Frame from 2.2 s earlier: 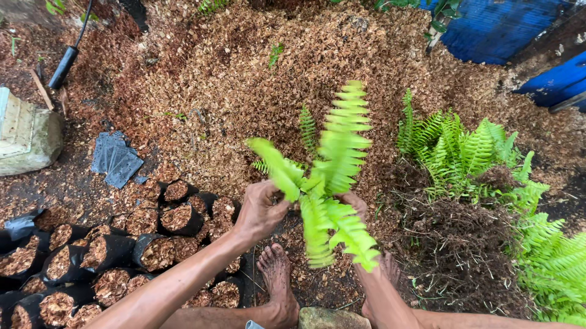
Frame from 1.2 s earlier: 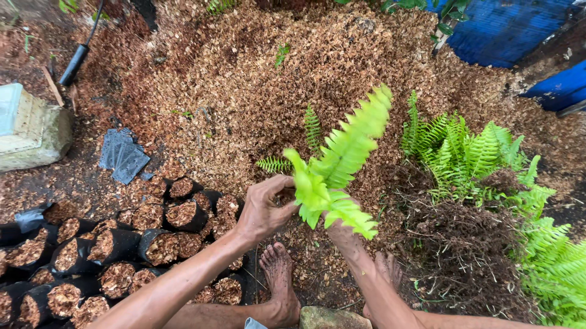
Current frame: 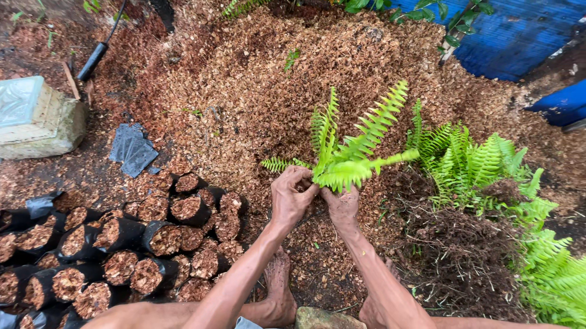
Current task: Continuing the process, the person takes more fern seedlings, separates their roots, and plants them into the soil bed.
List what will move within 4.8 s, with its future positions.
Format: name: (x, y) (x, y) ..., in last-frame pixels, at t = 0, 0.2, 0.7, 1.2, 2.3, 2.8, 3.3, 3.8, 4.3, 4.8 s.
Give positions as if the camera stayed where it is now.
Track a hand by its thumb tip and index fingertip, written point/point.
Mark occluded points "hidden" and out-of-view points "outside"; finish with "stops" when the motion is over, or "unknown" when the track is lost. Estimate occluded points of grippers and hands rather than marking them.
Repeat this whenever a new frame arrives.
broad-leaved light green fern seedling: (343, 166) (345, 176) (225, 191) (257, 191) (287, 187) (297, 208) (261, 164) (258, 190) (255, 199) (267, 177)
small fern seedling with narrow fronds: (309, 151) (309, 153) (316, 159) (391, 133) (440, 148) stops
left hand: (319, 188)/(315, 183) (323, 190)/(320, 183) (273, 209)/(260, 206) (271, 208)/(257, 197) (319, 204)/(303, 193) (313, 205)/(299, 194) (294, 189)/(283, 179) (301, 195)/(301, 192) (304, 194)/(300, 202) (312, 201)/(302, 190)
right hand: (316, 192)/(325, 181) (309, 196)/(317, 182) (309, 196)/(304, 185) (388, 178)/(393, 168) (302, 217)/(297, 193) (299, 233)/(297, 212) (306, 209)/(298, 206) (320, 192)/(317, 180) (304, 202)/(309, 194) (312, 208)/(313, 203)

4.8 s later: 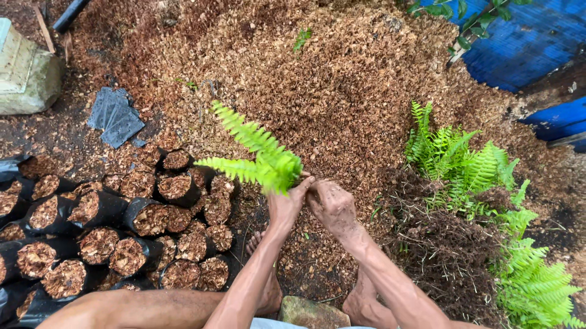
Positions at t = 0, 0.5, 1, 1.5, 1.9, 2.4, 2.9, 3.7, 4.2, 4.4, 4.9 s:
broad-leaved light green fern seedling: (267, 163) (341, 190) (346, 172) (298, 173) (295, 178) (295, 175) (290, 171) (287, 162) (280, 153) (278, 152) (284, 155)
black plastic planting bag: hidden (283, 189) (286, 190) (292, 200) (292, 205) (292, 202) (291, 197) stops
left hand: (312, 193)/(303, 180) (303, 208)/(314, 199) (272, 185)/(274, 180) (288, 208)/(292, 194) (286, 215)/(288, 194) (291, 201)/(287, 199) (281, 197)/(282, 194) (287, 194)/(279, 190) (286, 190)/(279, 186) (283, 189)/(277, 184) (290, 192)/(281, 187)
right hand: (310, 200)/(313, 195) (316, 196)/(323, 187) (297, 199)/(309, 194) (298, 200)/(304, 204) (295, 202)/(299, 207) (290, 202)/(302, 211) (292, 203)/(299, 201) (315, 168)/(313, 154) (290, 194)/(291, 180) (286, 200)/(282, 193) (293, 200)/(293, 199)

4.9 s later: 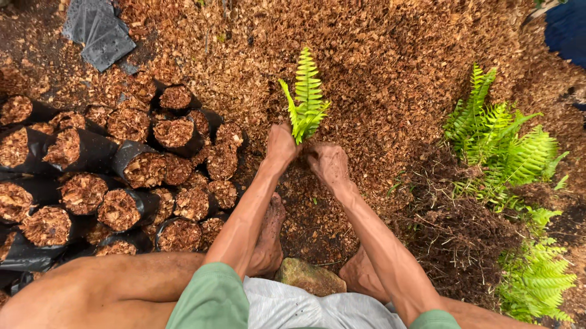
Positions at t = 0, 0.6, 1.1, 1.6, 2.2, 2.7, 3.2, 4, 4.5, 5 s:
broad-leaved light green fern seedling: (305, 108) (327, 161) (328, 184) (327, 185) (330, 188) (323, 171) (303, 112) (293, 119) (299, 116) (309, 128)
black plastic planting bag: (306, 154) hidden hidden hidden hidden hidden (308, 149) (303, 152) (308, 154) (306, 168)
left hand: (306, 153)/(296, 145) (303, 162)/(307, 162) (308, 172)/(313, 171) (303, 168)/(310, 167) (310, 169)/(314, 169) (303, 159)/(306, 165) (305, 153)/(294, 149) (298, 154)/(288, 152) (304, 156)/(291, 152) (296, 163)/(299, 177)
right hand: (308, 163)/(308, 162) (316, 162)/(313, 127) (318, 158)/(307, 150) (321, 128)/(307, 125) (317, 154)/(300, 142) (315, 140)/(295, 140) (317, 155)/(328, 139) (308, 163)/(315, 141) (313, 163)/(325, 144) (301, 160)/(310, 155)

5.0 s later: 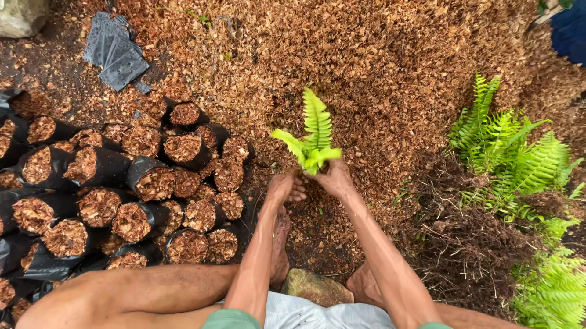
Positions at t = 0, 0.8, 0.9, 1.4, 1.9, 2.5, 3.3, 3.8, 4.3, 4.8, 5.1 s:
broad-leaved light green fern seedling: (311, 142) (305, 153) (306, 166) (309, 179) (313, 183) (308, 177) (313, 171) (294, 151) (285, 168) (304, 144) (261, 87)
black plastic planting bag: (309, 181) hidden hidden hidden (309, 167) hidden hidden (301, 176) (297, 178) (306, 171) (256, 135)
left hand: (299, 176)/(303, 190) (291, 168)/(287, 163) (292, 168)/(291, 165) (301, 157)/(309, 170) (303, 167)/(303, 167) (296, 170)/(297, 173) (308, 187)/(306, 173) (300, 176)/(289, 186) (307, 182)/(299, 169) (301, 170)/(293, 157) (258, 138)/(250, 121)
right hand: (304, 174)/(313, 168) (313, 151)/(311, 144) (316, 150)/(314, 147) (307, 174)/(310, 165) (299, 174)/(303, 165) (293, 169)/(298, 161) (324, 165)/(325, 151) (308, 188)/(318, 168) (305, 169)/(303, 148) (315, 170)/(317, 163) (278, 133)/(283, 119)

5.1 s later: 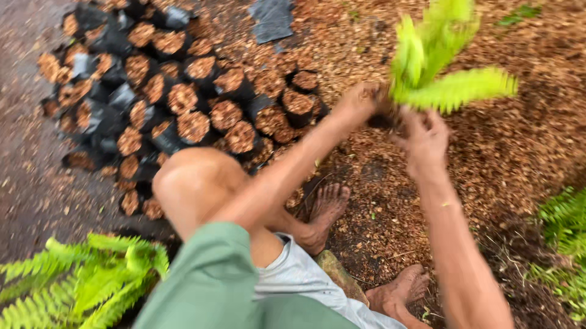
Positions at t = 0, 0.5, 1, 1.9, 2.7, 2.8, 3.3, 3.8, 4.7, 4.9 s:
broad-leaved light green fern seedling: (430, 64) (4, 177) (149, 283) (128, 278) hidden hidden hidden hidden hidden hidden
black plastic planting bag: (385, 110) (146, 162) (198, 282) hidden hidden hidden hidden hidden hidden hidden
black plastic planting bag: hidden hidden (124, 208) (124, 208) (220, 196) (235, 194) (324, 183) (416, 173) (394, 173) (394, 168)
left hand: (386, 112)/(383, 98) (148, 203)/(164, 187) (198, 294)/(198, 290) (134, 221)/(134, 225) (139, 192)/(147, 176) (134, 184)/(146, 165) (280, 183)/(304, 143) (412, 152)/(395, 163) (388, 180)/(390, 173) (390, 175)/(396, 164)
right hand: (408, 113)/(414, 107) (419, 135)/(415, 130) (412, 178)/(411, 171) (414, 204)/(414, 198) (359, 193)/(358, 175) (366, 182)/(355, 166) (446, 165)/(447, 157) (408, 180)/(421, 174) (409, 181)/(412, 173) (397, 177)/(395, 173)

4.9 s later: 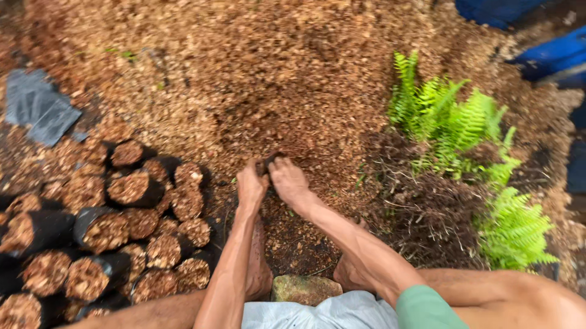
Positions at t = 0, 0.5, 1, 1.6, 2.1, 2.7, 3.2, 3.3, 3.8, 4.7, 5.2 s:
small fern seedling with narrow fronds: (428, 102) (428, 102) (402, 89) (290, 89) (225, 86) (258, 69) (260, 68) (247, 68) (260, 70) (345, 93) (342, 119)
fern seedling with long fronds: hidden hidden hidden hidden (534, 237) outside (429, 108) stops
thin fern sprig: hidden hidden hidden hidden hidden hidden hidden hidden (585, 254) (470, 150) (424, 127)
left hand: (265, 179)/(264, 166) (265, 183)/(258, 165) (332, 156)/(323, 145) (312, 146)/(289, 136) (236, 127)/(224, 126) (273, 122)/(245, 108) (279, 124)/(245, 96) (264, 120)/(236, 99) (274, 125)/(245, 108) (379, 175)/(371, 158) (378, 170)/(387, 156)
right hand: (272, 176)/(269, 173) (353, 131)/(359, 122) (392, 141)/(405, 140) (503, 153)/(505, 149) (494, 232)/(496, 251) outside (491, 184)/(489, 180) (528, 219)/(525, 219) (529, 264)/(544, 267) (430, 185)/(441, 179) (379, 175)/(389, 170)

